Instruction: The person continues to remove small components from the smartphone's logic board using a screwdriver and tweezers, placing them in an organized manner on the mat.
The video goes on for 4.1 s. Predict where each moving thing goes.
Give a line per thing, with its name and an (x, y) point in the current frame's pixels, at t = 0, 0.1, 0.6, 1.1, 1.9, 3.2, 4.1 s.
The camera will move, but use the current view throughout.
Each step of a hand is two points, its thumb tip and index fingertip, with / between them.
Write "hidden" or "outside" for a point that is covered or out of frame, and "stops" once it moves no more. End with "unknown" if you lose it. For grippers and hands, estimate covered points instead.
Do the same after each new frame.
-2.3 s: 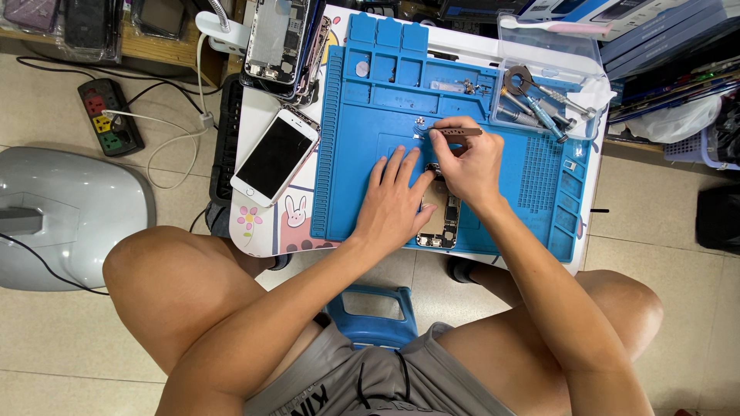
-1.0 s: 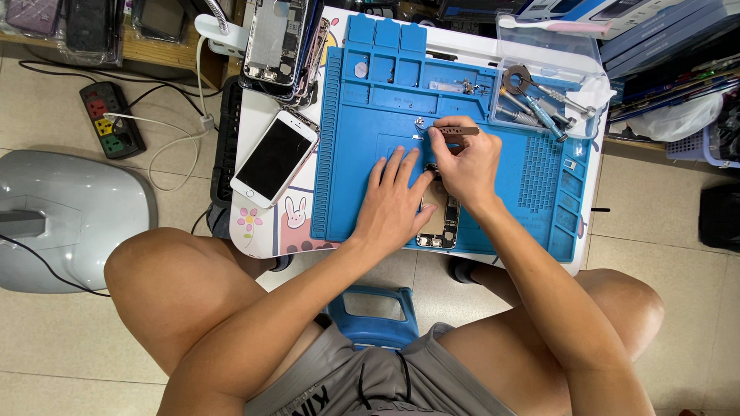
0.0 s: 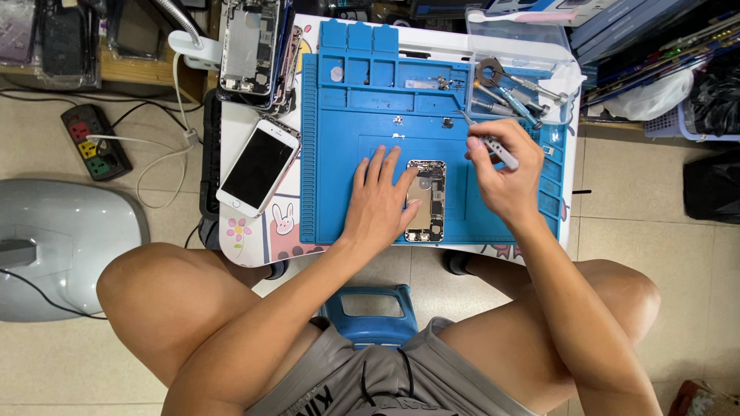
metal tweezers: (493, 143) (509, 154) (498, 180) (500, 173) (500, 173) (500, 173) hidden
blue precision screwdriver: (519, 107) (519, 107) (519, 107) (519, 107) (528, 136) (445, 153) (435, 151)
right hand: (475, 133)/(473, 130) (491, 146)/(490, 139) (491, 192)/(485, 177) (507, 162)/(507, 150) (540, 126)/(543, 126) (429, 153)/(432, 155) (421, 148)/(434, 114)

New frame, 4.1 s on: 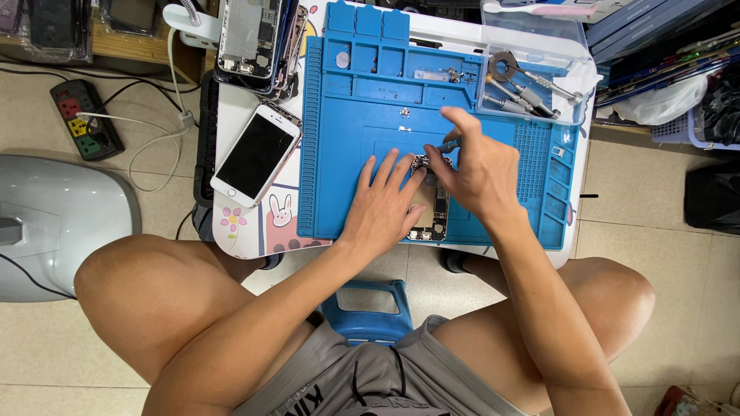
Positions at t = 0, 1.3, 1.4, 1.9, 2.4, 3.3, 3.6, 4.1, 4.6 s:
right hand: (430, 145)/(447, 109) (434, 144)/(435, 132) (436, 142)/(432, 132) (438, 139)/(440, 126) (437, 146)/(437, 133) (437, 148)/(435, 135) (442, 146)/(440, 136) (442, 143)/(442, 143) (438, 137)/(432, 129)

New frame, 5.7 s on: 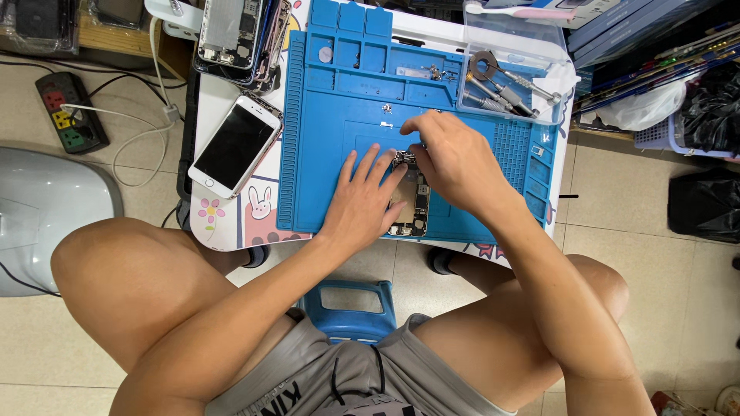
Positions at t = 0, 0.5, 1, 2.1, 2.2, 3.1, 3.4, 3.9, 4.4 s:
blue precision screwdriver: (416, 148) (416, 146) (416, 144) (415, 145) (417, 144) (430, 138) (481, 123) (536, 89) (523, 81)
silver precision screwdriver: (532, 87) (532, 87) (532, 87) (532, 87) (532, 87) (532, 87) (532, 87) (539, 97) (546, 106)
right hand: (416, 144)/(406, 131) (406, 149)/(394, 136) (415, 146)/(408, 129) (414, 152)/(412, 136) (406, 149)/(413, 135) (423, 143)/(425, 130) (462, 121)/(466, 115) (521, 97)/(524, 85) (527, 101)/(530, 100)

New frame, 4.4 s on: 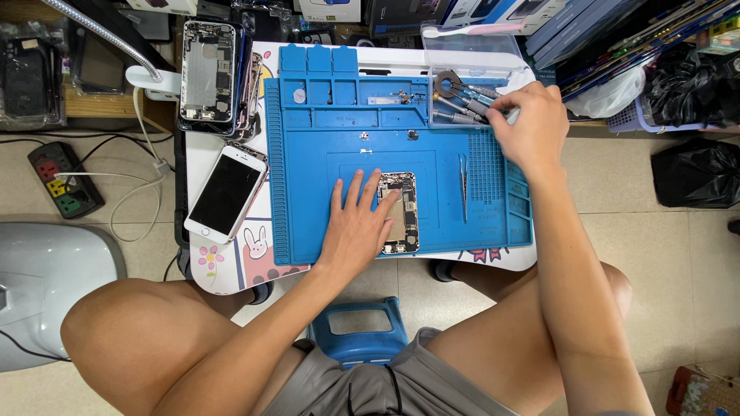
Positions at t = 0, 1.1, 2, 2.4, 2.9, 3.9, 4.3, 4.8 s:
silver precision screwdriver: (512, 114) (432, 180) (411, 193) (414, 186) (404, 176) (403, 152) stops
left hand: (393, 219)/(397, 193) (410, 203)/(413, 183) (406, 206)/(409, 188) (402, 202)/(406, 185) (396, 196)/(397, 180) (385, 206)/(386, 166) stops
right hand: (494, 111)/(497, 110) (423, 184)/(420, 179) (408, 196)/(418, 192) (406, 186)/(431, 176) (392, 192)/(413, 152) (401, 161)/(409, 135) (399, 163)/(408, 138) (397, 165)/(405, 141)

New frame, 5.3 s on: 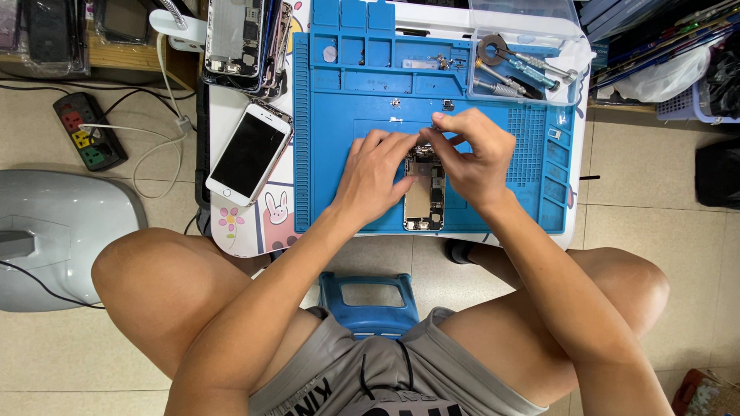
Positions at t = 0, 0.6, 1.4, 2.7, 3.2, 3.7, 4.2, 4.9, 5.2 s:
silver precision screwdriver: (434, 127) (422, 135) (426, 129) (425, 131) (420, 134) stops
right hand: (428, 129)/(432, 119) (425, 132)/(419, 127) (422, 129)/(425, 112) (422, 127)/(423, 117) (418, 132)/(410, 131) (421, 135)/(408, 117) (423, 138)/(409, 123) (423, 139)/(412, 126) (424, 140)/(415, 129)

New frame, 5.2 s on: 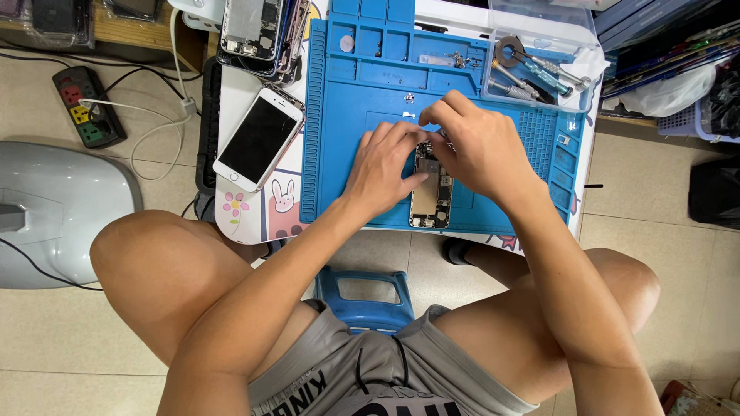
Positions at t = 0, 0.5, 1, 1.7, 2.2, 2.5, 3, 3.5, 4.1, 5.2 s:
metal tweezers: hidden hidden (509, 170) (509, 170) (509, 170) (509, 170) (509, 177) (521, 148) (487, 130) (482, 128)
silver precision screwdriver: (441, 134) (462, 130) (504, 114) (575, 91) (551, 85) (569, 70) stops
left hand: (423, 177)/(425, 142) (423, 178)/(430, 137) (426, 174)/(431, 143) (447, 169)/(437, 134) (443, 175)/(438, 136) (440, 178)/(437, 140) (435, 182)/(437, 137) (437, 180)/(437, 140) (433, 191)/(427, 144) (432, 192)/(427, 148)
right hand: (439, 137)/(432, 125) (454, 135)/(448, 124) (499, 112)/(502, 102) (561, 89)/(564, 72) (541, 86)/(534, 76) (537, 96)/(538, 91) (513, 158)/(508, 156) (511, 131)/(497, 128) (464, 129)/(463, 129) (461, 127)/(457, 127)

